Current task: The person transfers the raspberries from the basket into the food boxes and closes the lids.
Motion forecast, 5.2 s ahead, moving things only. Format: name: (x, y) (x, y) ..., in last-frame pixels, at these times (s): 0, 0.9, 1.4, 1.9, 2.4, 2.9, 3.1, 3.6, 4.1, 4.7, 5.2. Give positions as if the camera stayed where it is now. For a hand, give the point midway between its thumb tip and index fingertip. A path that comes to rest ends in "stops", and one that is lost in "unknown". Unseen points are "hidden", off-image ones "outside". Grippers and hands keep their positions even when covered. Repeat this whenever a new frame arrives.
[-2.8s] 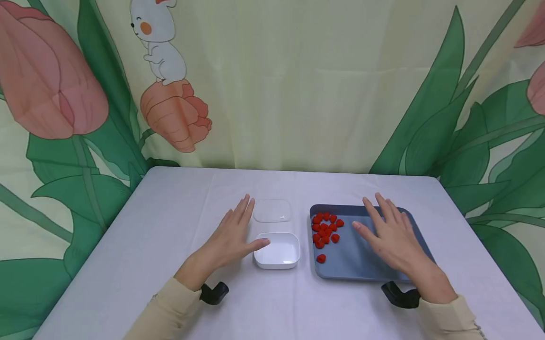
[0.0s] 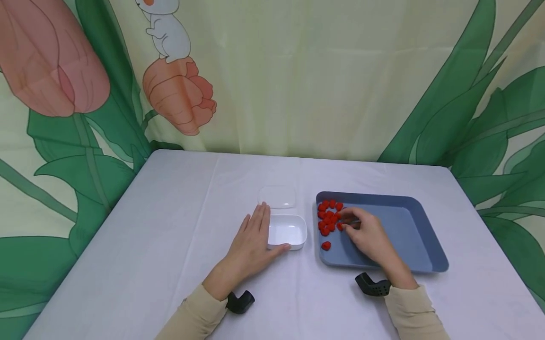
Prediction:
red raspberry: (341, 227) (341, 219) (337, 209) (328, 207) (322, 208) (315, 212) (312, 213) (295, 219) (285, 223) (279, 223) (275, 233)
right hand: (346, 221) (344, 220) (338, 210) (329, 207) (325, 208) (317, 211) (313, 212) (296, 219) (285, 222) (280, 224) (279, 225)

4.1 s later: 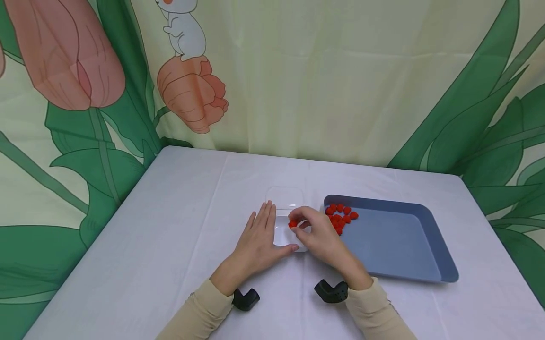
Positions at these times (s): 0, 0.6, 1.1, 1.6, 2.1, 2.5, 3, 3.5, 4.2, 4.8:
red raspberry: (293, 225) (287, 225) (282, 234) stops
right hand: (293, 224) (288, 226) (287, 227) (311, 215) (335, 216) (340, 225) (338, 235) (334, 243) stops

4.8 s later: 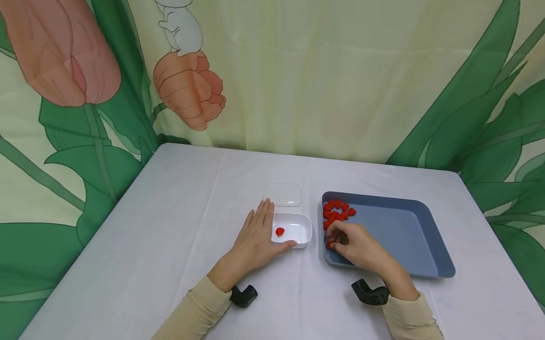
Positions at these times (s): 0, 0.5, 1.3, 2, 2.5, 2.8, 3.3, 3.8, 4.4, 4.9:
red raspberry: (331, 243) (335, 234) (337, 218) (326, 216) (311, 216) (301, 217) (292, 218) (289, 221) (286, 240) (286, 240)
right hand: (332, 244) (338, 236) (342, 221) (330, 216) (314, 215) (305, 215) (294, 216) (290, 221) (292, 219) (305, 212)

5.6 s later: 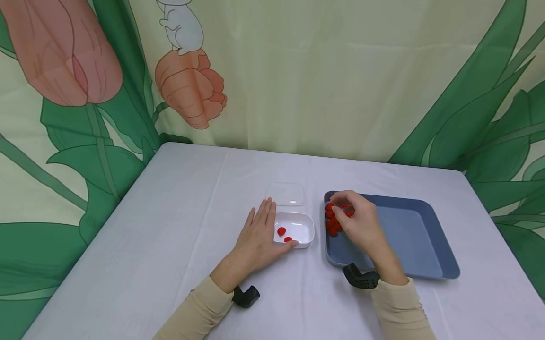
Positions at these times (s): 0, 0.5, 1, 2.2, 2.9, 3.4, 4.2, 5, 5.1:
right hand: (336, 205) (344, 203) (355, 201) (363, 203) (362, 207) (360, 208) stops

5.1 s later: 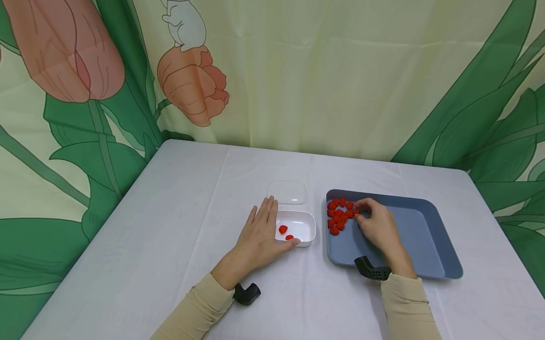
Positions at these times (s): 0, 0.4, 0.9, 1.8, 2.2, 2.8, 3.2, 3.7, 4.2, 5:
red raspberry: (356, 211) (357, 210) (358, 208) (355, 203) (351, 201) (340, 202) (335, 203) (325, 207) (312, 212) (300, 218)
right hand: (361, 210) (361, 210) (361, 207) (357, 201) (353, 199) (344, 201) (338, 202) (326, 205) (314, 212) (300, 218)

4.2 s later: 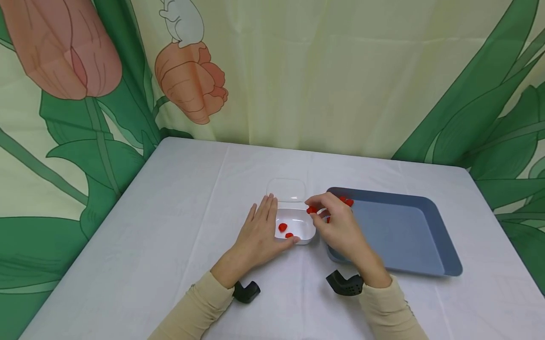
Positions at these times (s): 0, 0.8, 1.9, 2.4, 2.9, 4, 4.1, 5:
red raspberry: (312, 211) (300, 216) (293, 222) (294, 231) stops
right hand: (313, 210) (299, 217) (292, 222) (295, 219) (311, 210) (349, 198) (350, 197) (357, 197)

